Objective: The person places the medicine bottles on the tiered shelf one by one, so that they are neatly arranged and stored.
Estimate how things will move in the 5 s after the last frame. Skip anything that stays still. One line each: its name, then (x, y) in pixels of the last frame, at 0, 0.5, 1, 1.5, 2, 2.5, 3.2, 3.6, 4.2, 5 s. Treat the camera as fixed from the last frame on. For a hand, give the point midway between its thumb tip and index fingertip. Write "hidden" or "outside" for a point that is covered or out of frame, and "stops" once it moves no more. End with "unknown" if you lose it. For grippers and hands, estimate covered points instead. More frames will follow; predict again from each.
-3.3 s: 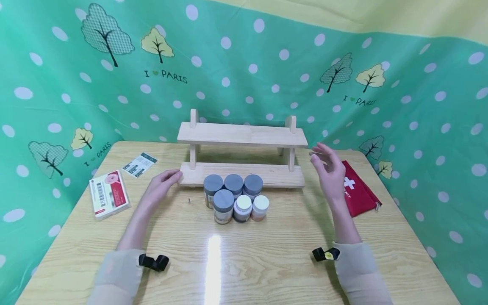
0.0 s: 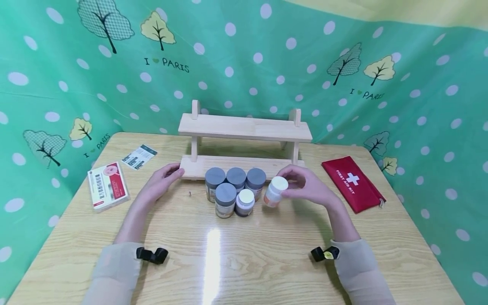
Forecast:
white bottle with orange label: (275, 191) (281, 173) (273, 147) (258, 126) (237, 110) (224, 106) (219, 111) stops
right hand: (277, 187) (283, 166) (274, 140) (257, 116) (236, 99) (221, 95) (216, 100) (215, 101) (222, 104) (244, 114)

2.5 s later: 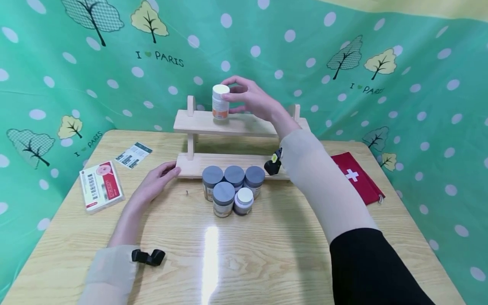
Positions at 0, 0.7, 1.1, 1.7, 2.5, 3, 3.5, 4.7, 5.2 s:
right hand: (218, 90) (212, 96) (211, 97) (219, 101) (242, 111) (255, 126) (263, 152) (255, 192) (249, 197)

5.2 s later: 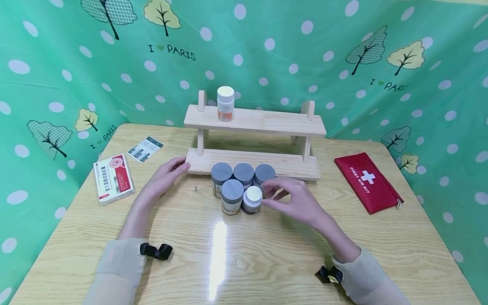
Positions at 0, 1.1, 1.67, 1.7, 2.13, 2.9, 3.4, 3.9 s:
white bottle with dark blue label: (252, 199) (252, 200) (252, 201) (252, 201) (254, 206) (260, 214) (264, 213) (271, 200)
right hand: (259, 196) (251, 197) (251, 198) (251, 198) (254, 202) (260, 212) (264, 210) (274, 197)

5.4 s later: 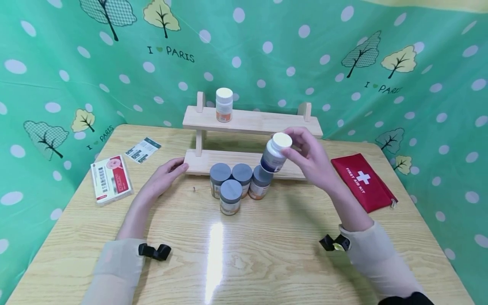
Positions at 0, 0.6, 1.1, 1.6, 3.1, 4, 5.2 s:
white bottle with dark blue label: (276, 152) (270, 121) (262, 104) (256, 103) stops
right hand: (281, 142) (274, 108) (265, 89) (258, 89) (257, 94) (269, 99) (283, 144)

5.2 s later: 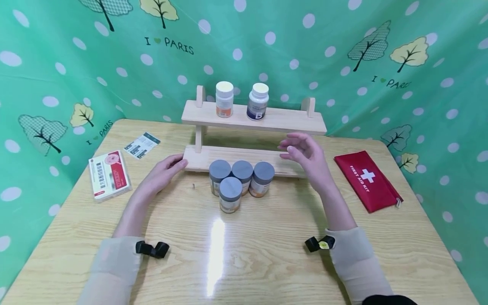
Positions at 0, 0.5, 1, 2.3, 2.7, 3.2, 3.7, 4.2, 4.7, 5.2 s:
gray-lidded jar with orange and white label: (262, 179) (262, 179) (262, 179) (262, 179) (262, 179) (262, 179) (265, 179) (268, 176) (269, 172) (281, 152)
right hand: (285, 141) (276, 151) (271, 158) (260, 173) (259, 174) (260, 175) (262, 172) (267, 169) (270, 164) (282, 143)

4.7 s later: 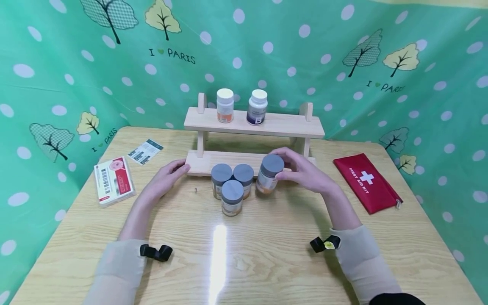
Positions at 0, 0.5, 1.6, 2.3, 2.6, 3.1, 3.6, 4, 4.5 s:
gray-lidded jar with orange and white label: (269, 174) (280, 155) (298, 109) (295, 104) (293, 105) stops
right hand: (269, 166) (281, 145) (301, 94) (297, 89) (295, 91) (292, 92) (291, 93) (291, 94) (297, 94)

